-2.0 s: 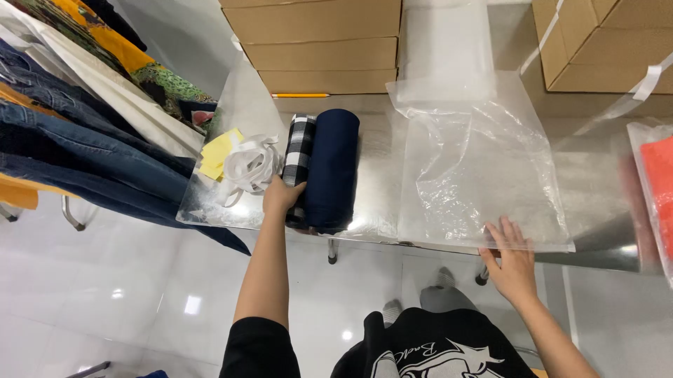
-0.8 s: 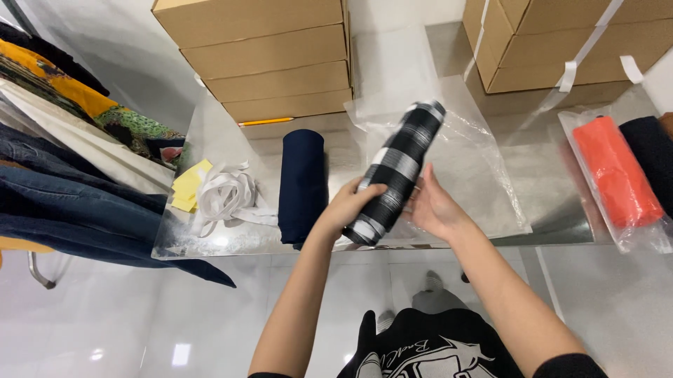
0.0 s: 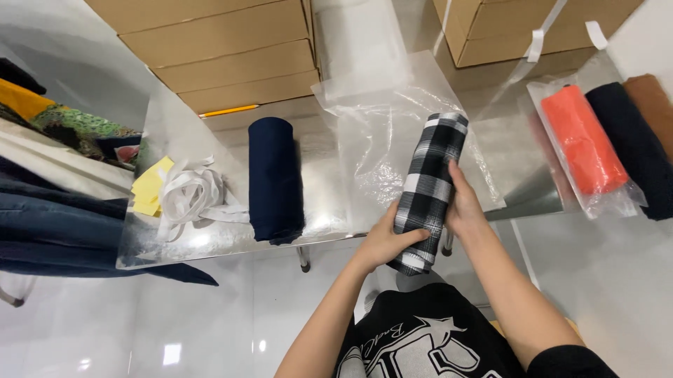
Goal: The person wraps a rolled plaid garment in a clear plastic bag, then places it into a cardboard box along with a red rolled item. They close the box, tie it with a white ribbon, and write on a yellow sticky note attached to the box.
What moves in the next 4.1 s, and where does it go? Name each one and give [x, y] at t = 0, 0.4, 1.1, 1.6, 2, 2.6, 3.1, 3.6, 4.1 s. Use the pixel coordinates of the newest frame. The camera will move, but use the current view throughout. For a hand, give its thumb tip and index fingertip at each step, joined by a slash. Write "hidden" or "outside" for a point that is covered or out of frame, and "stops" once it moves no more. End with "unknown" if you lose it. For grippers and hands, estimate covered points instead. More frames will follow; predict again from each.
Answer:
rolled black-and-white plaid garment: [429, 193] [473, 212] [483, 231] [481, 235] [488, 236] [465, 256] [432, 197] [416, 165] [407, 178]
clear plastic bag: [397, 152] [397, 152] [400, 155] [401, 154] [400, 157] [414, 150] [402, 153] [404, 168] [404, 168]
left hand: [435, 232]/[414, 202] [464, 248]/[445, 218] [383, 230]/[386, 220] [382, 229]/[383, 224] [378, 228]/[379, 224] [379, 202]/[395, 192] [373, 225]/[397, 201] [370, 247]/[389, 235] [346, 222]/[344, 221]
right hand: [447, 159]/[437, 157] [493, 174]/[478, 178] [483, 196]/[492, 180] [479, 203]/[489, 188] [491, 203]/[502, 189] [437, 239]/[435, 202] [437, 157]/[444, 162] [438, 147]/[485, 137] [430, 184]/[435, 162]

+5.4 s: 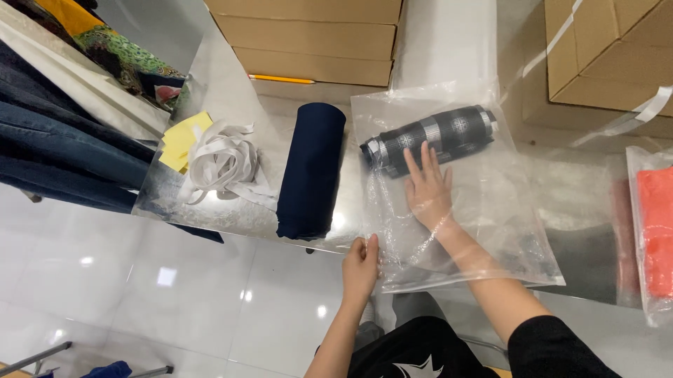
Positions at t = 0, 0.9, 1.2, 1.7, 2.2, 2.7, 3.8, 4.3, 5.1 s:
rolled black-and-white plaid garment: [429, 140] [429, 98] [432, 101] [437, 108] [436, 116] [444, 111] stops
left hand: [373, 238]/[376, 254] [368, 229]/[365, 246] [370, 230]/[368, 247] [377, 225]/[380, 233] [373, 237]/[371, 244] [399, 190]/[387, 169] [407, 166]/[395, 146] [415, 143]/[413, 126] [429, 163]/[425, 141]
right hand: [409, 178]/[407, 148] [443, 130]/[452, 109] [439, 146]/[459, 117] [486, 250]/[501, 230] [554, 289]/[545, 277] [505, 172]/[503, 154] [449, 171]/[454, 147] [450, 155]/[448, 138] [469, 162]/[478, 143]

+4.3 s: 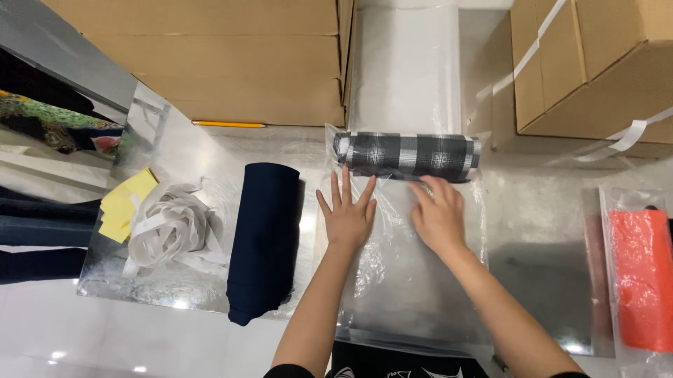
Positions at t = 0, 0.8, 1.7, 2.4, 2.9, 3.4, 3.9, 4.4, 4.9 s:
clear plastic bag: [408, 236] [408, 236] [408, 236] [401, 243] [401, 239] [400, 238] [401, 246] [402, 238] [405, 218]
left hand: [375, 200]/[373, 177] [392, 218]/[387, 192] [321, 324]/[314, 311] [322, 336]/[319, 341] [319, 333]/[314, 339] [320, 336]/[316, 338] [314, 309]/[315, 294] [319, 233]/[318, 231] [308, 191]/[311, 188]
right hand: [415, 206]/[411, 187] [433, 216]/[443, 192] [432, 261]/[448, 235] [322, 346]/[324, 339] [391, 335]/[394, 342] [473, 348]/[470, 352] [516, 323]/[508, 320] [481, 251]/[483, 248] [518, 198]/[507, 195]

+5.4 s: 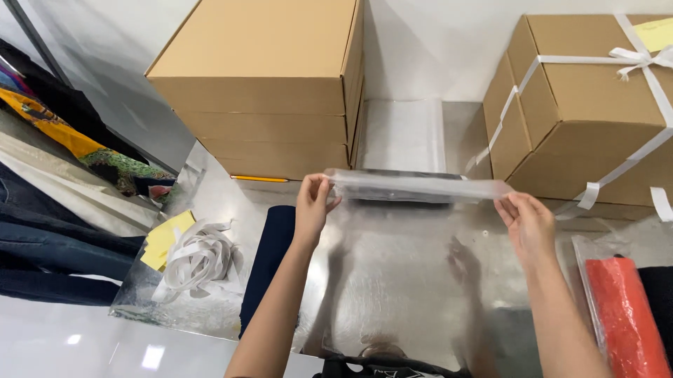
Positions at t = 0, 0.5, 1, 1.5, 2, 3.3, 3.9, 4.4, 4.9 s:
rolled black-and-white plaid garment: [403, 187] [403, 187] [403, 187] [403, 187] [403, 187] [403, 187] [409, 243] [427, 220] [425, 271]
clear plastic bag: [410, 189] [406, 249] [408, 262] [409, 268] [409, 272] [409, 271] [409, 270] [427, 227] [425, 274]
left hand: [325, 181]/[329, 182] [327, 282]/[330, 291] [327, 291]/[327, 299] [331, 287]/[321, 275] [397, 296]/[402, 273] [333, 262]/[325, 255] [339, 256]/[339, 258] [350, 228]/[349, 227] [349, 282]/[346, 282]
right hand: [512, 197]/[511, 200] [490, 286]/[481, 289] [489, 304]/[489, 311] [492, 307]/[500, 298] [400, 289]/[387, 268] [482, 280]/[488, 281] [474, 272]/[476, 275] [517, 249]/[512, 254] [509, 309]/[505, 308]

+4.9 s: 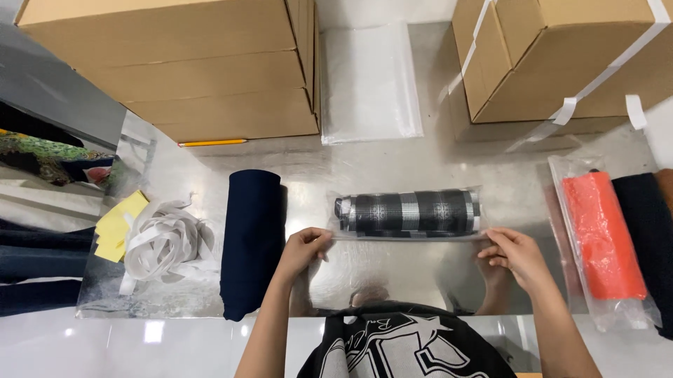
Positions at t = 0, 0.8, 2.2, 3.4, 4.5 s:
rolled black-and-white plaid garment: [407, 213] [405, 237] [491, 239] [584, 267] [584, 267]
clear plastic bag: [407, 216] [406, 234] [488, 238] [587, 273] [587, 273]
brown cardboard mailer box: [163, 23] [163, 23] [163, 23] [163, 23] [335, 98]
left hand: [330, 237]/[328, 237] [325, 246]/[319, 254] [337, 237]/[338, 235] [244, 181]/[249, 172] [218, 262]/[221, 250]
right hand: [490, 235]/[486, 234] [489, 260]/[492, 263] [473, 250]/[499, 222] [330, 17]/[309, 50] [502, 160]/[475, 151]

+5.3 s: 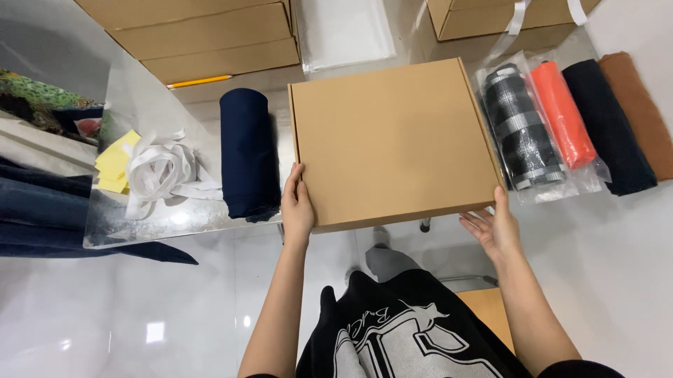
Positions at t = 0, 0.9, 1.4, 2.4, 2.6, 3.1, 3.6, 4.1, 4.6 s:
rolled black-and-white plaid garment: [522, 128] [522, 128] [522, 128] [522, 128] [522, 128] [522, 120] [513, 128] [457, 54] [373, 177]
clear plastic bag: [523, 131] [523, 131] [523, 131] [523, 131] [523, 131] [523, 121] [513, 129] [449, 42] [370, 178]
brown cardboard mailer box: [391, 145] [404, 150] [395, 131] [357, 113] [353, 111] [356, 109] [358, 104] [369, 104] [368, 103]
left hand: [300, 185]/[300, 163] [292, 164]/[293, 152] [305, 149]/[288, 129] [282, 167]/[271, 142] [281, 165]/[270, 141] [283, 166]/[272, 141] [284, 164]/[272, 139] [278, 150]/[275, 141] [281, 158]/[274, 145]
right hand: [502, 185]/[488, 199] [558, 185]/[545, 181] [577, 35]/[581, 21] [479, 75]/[496, 46] [529, 128]/[545, 114] [509, 131]/[543, 126] [500, 143]/[536, 128] [478, 109]/[494, 53] [394, 181]/[382, 161]

